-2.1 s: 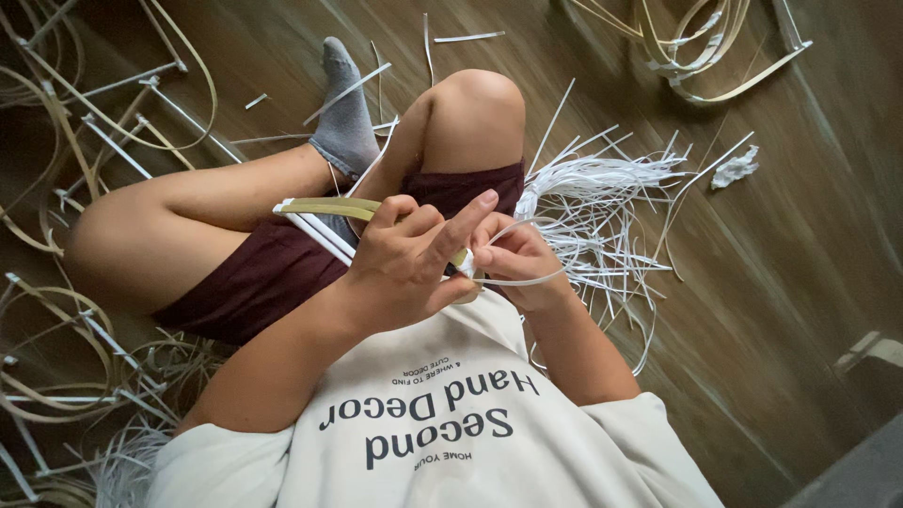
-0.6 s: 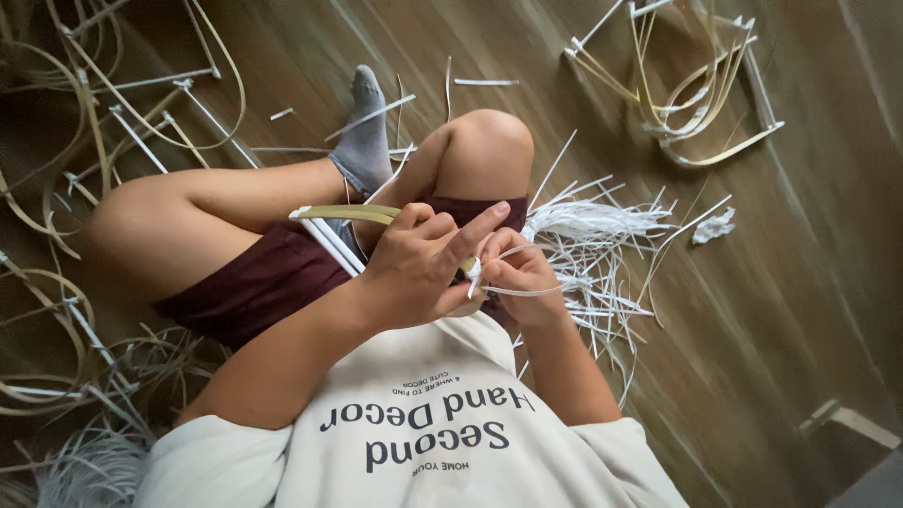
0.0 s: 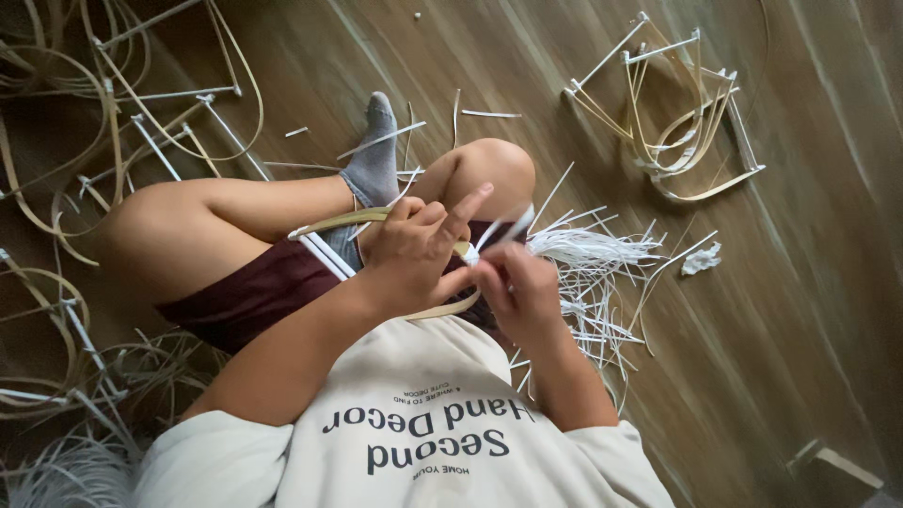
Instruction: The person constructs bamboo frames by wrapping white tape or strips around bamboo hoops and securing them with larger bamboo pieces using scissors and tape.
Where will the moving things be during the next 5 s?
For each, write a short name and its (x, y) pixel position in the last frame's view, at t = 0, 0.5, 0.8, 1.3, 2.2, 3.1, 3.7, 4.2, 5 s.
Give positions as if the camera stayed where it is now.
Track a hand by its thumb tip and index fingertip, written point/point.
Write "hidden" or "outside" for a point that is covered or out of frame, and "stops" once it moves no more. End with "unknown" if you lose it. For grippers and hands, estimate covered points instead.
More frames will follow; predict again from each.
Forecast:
arched bamboo frame with white crossbars: (374, 226) (362, 225) (359, 227) (356, 227) (389, 246) (482, 274) (518, 294) stops
white binding strip: (505, 236) (452, 284) (454, 268) (510, 337) (462, 177) (428, 267) (435, 239) (405, 222) (411, 226)
left hand: (480, 274)/(484, 189) (464, 270)/(469, 257) (460, 264)/(459, 255) (467, 271)/(460, 253) (461, 318)/(478, 289) (345, 172)/(364, 163) (382, 213)/(403, 216) (385, 219)/(404, 225) (389, 222)/(415, 229)
right hand: (473, 278)/(482, 278) (422, 348)/(414, 322) (443, 303)/(429, 289) (450, 281)/(457, 260) (432, 243)/(426, 251) (429, 240)/(418, 207) (458, 268)/(459, 259) (406, 250)/(409, 239) (410, 248)/(415, 237)

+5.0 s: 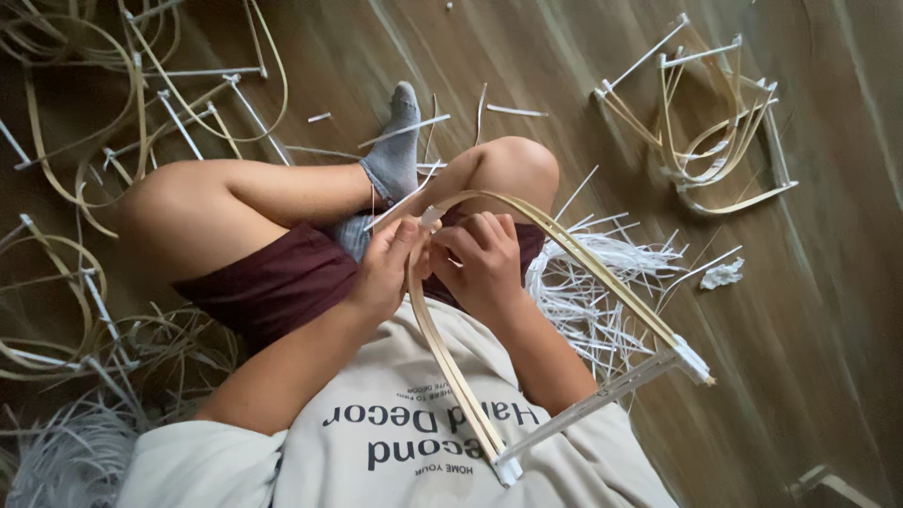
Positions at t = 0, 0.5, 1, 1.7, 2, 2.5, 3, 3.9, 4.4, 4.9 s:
arched bamboo frame with white crossbars: (536, 310) (536, 313) (536, 313) (535, 311) (533, 308) (537, 307) (539, 311) (539, 317) (548, 329) (483, 234)
black scissors: (469, 301) (469, 301) (469, 301) (469, 301) (469, 301) (469, 301) (469, 301) (469, 301) (469, 301) (446, 279)
white binding strip: (433, 229) (435, 232) (433, 231) (430, 232) (431, 230) (432, 238) (442, 263) (456, 238) (492, 218) (447, 166)
left hand: (408, 221)/(434, 230) (409, 220)/(431, 236) (408, 225)/(429, 235) (408, 224)/(427, 234) (412, 225)/(428, 240) (415, 227)/(428, 240) (417, 232)/(433, 241) (425, 236)/(435, 245) (441, 242)/(456, 243) (392, 206)/(410, 209)
right hand: (429, 250)/(436, 241) (432, 235)/(440, 233) (425, 250)/(433, 241) (422, 249)/(437, 244) (429, 234)/(442, 235) (439, 241)/(449, 234) (462, 230)/(470, 226) (467, 271)/(460, 266) (484, 232)/(488, 234) (466, 307)/(464, 286)

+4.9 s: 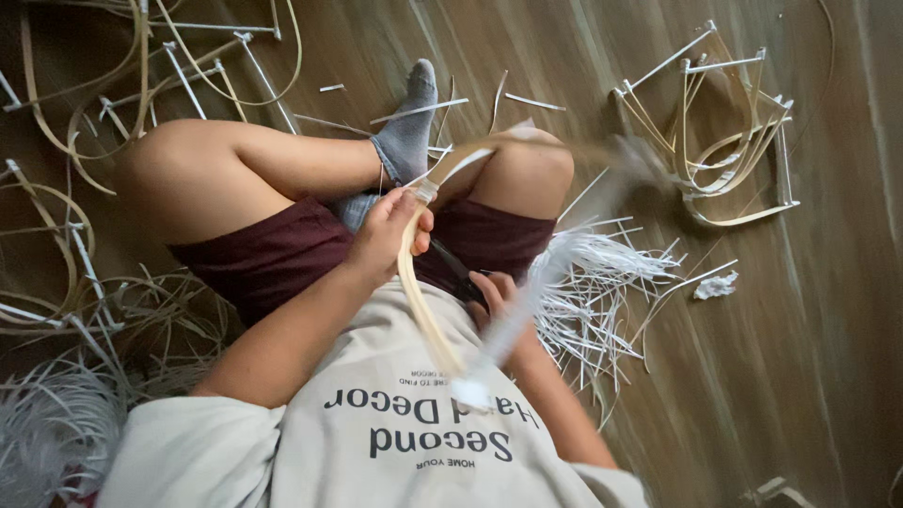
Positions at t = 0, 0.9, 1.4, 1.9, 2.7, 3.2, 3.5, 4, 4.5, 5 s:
arched bamboo frame with white crossbars: (501, 233) (267, 200) (255, 192) (419, 186) (464, 272) (478, 281) (487, 284) (506, 276) (533, 270) (529, 275)
black scissors: (459, 274) (463, 251) (464, 255) (486, 314) stops
white binding strip: (468, 159) (460, 146) hidden hidden (358, 114) stops
bundle of white strips: (595, 271) (595, 271) (595, 271) (595, 271) (595, 271) (595, 271) (595, 271) (595, 271) (595, 271) (647, 269)
left hand: (412, 194)/(429, 200) (430, 244)/(443, 258) (404, 216)/(418, 226) (280, 111)/(287, 102) (503, 316)/(522, 277) (499, 307)/(518, 274) (507, 309)/(518, 284) (513, 288)/(516, 268) (549, 283)/(553, 259) (544, 294)/(551, 270)
right hand: (474, 303)/(474, 282) (448, 276)/(466, 242) (465, 278)/(474, 263) (548, 262)/(554, 247) (534, 314)/(521, 315) (528, 309)/(521, 320) (529, 316)/(524, 319) (597, 255)/(591, 254) (574, 270)/(575, 271) (570, 258)/(576, 260)

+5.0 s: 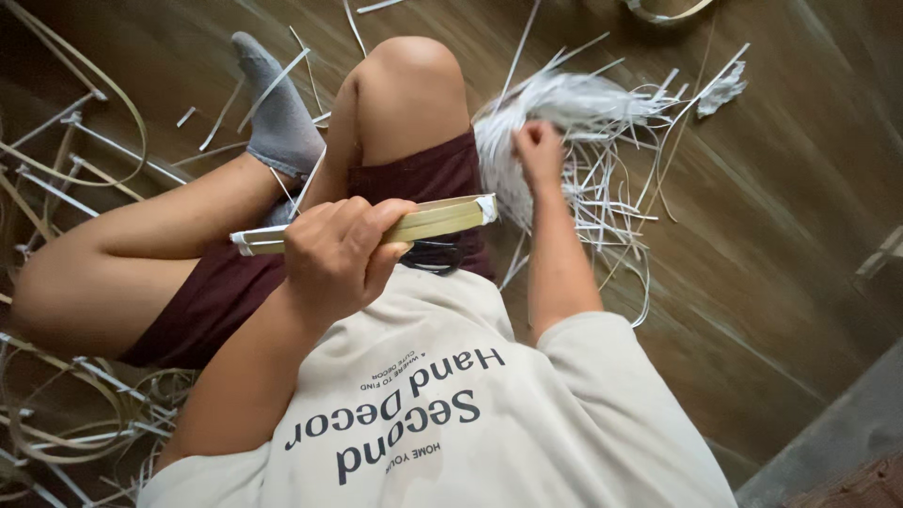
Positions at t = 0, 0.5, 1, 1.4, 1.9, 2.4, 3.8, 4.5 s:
arched bamboo frame with white crossbars: (381, 226) (361, 224) (347, 238) (327, 248) (326, 245) (334, 219) (334, 252) (317, 204)
white binding strip: (533, 133) (515, 275) (600, 164) (414, 232) (527, 228) (418, 255) (396, 174) (324, 58)
bundle of white strips: (562, 116) (522, 180) stops
left hand: (408, 236)/(404, 205) (406, 232)/(401, 202) (401, 244)/(397, 211) (398, 248)/(395, 207) (387, 239)/(386, 200) (363, 211)/(357, 178) (398, 245)/(396, 218) (320, 182)/(299, 150)
right hand: (511, 133)/(519, 132) (497, 305)/(493, 301) (564, 193)/(551, 163) (439, 251)/(425, 245) (588, 224)/(588, 211) (406, 221)/(391, 215) (385, 101)/(365, 90) (465, 183)/(415, 194)

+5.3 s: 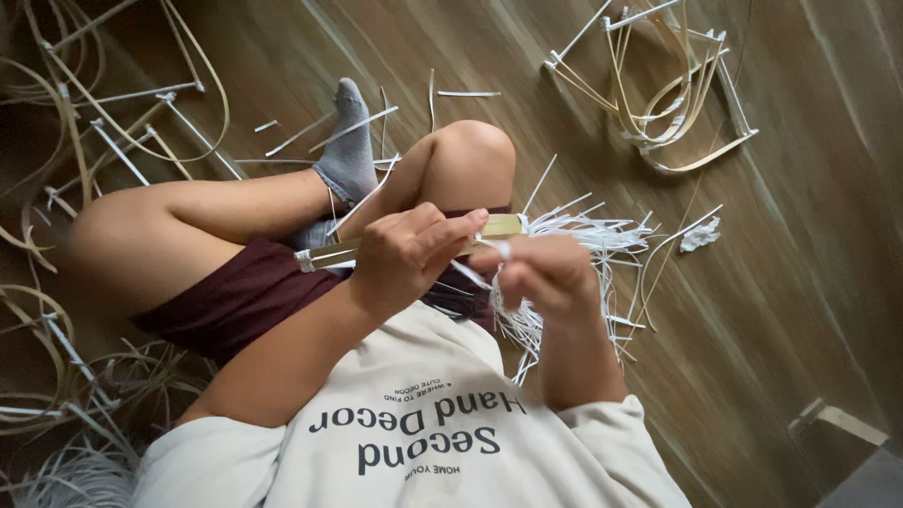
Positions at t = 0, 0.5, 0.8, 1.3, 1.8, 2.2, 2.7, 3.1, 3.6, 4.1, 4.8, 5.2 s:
arched bamboo frame with white crossbars: (409, 243) (401, 251) (408, 249) (406, 228) (395, 230) (393, 249) (387, 242) (379, 230) (383, 238) (381, 251) (395, 317) (452, 326)
white binding strip: (483, 258) (480, 224) (487, 173) (464, 197) (485, 243) (494, 194) (472, 179) (398, 151) (455, 237) (446, 219) (455, 219) (445, 226)
left hand: (470, 243)/(482, 217) (476, 262)/(468, 229) (458, 245)/(458, 220) (428, 210)/(423, 183) (433, 212)/(444, 186) (474, 251)/(463, 220) (455, 229)/(454, 208) (421, 209)/(416, 180) (436, 232)/(431, 199) (441, 257)/(443, 229) (347, 161)/(359, 150) (386, 195)/(407, 204)
right hand: (507, 263)/(485, 258) (476, 182)/(468, 192) (490, 174)/(468, 180) (419, 251)/(438, 191) (459, 276)/(459, 267) (472, 205)/(469, 200) (477, 195)/(472, 193) (432, 260)/(431, 230) (468, 247)/(454, 247) (454, 194)/(447, 221) (585, 280)/(550, 283) (488, 197)/(485, 186)

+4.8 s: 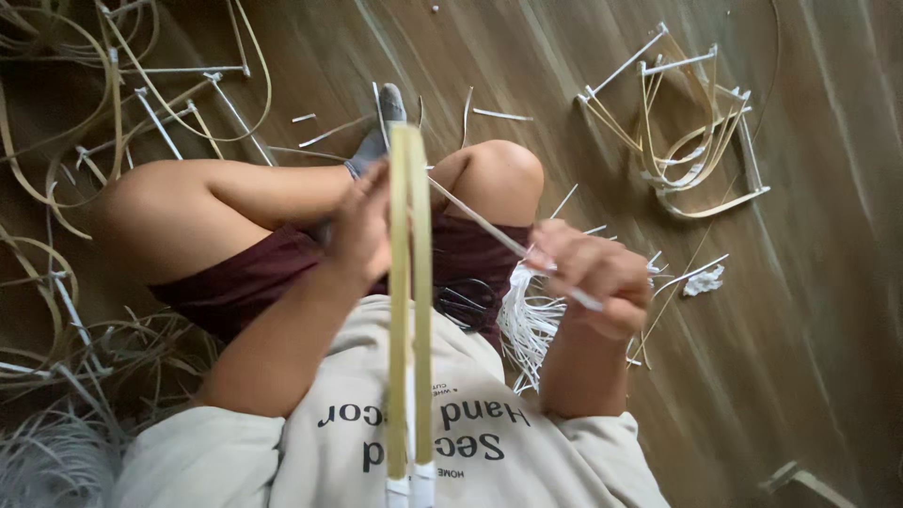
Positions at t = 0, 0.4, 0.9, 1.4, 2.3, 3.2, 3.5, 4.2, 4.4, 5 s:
arched bamboo frame with white crossbars: (411, 325) (463, 342) (476, 341) (482, 342) (479, 343) (477, 341) (473, 338) (473, 357) (414, 319) (241, 269)
white binding strip: (501, 237) (475, 243) (468, 255) (464, 249) (492, 240) (439, 223) (436, 256) (436, 245) (424, 225) (372, 92)
left hand: (392, 167)/(404, 159) (419, 205)/(437, 217) (424, 208)/(439, 223) (424, 208)/(440, 227) (424, 205)/(449, 230) (420, 199)/(454, 216) (412, 198)/(444, 219) (439, 223)/(451, 226) (378, 179)/(392, 172) (290, 148)/(302, 131)
right hand: (622, 312)/(583, 311) (521, 222)/(521, 212) (446, 220)/(459, 217) (444, 221)/(451, 212) (485, 230)/(489, 218) (447, 292)/(443, 262) (435, 283)/(428, 283) (429, 277)/(441, 281) (441, 268)/(447, 268) (470, 311)/(475, 291)

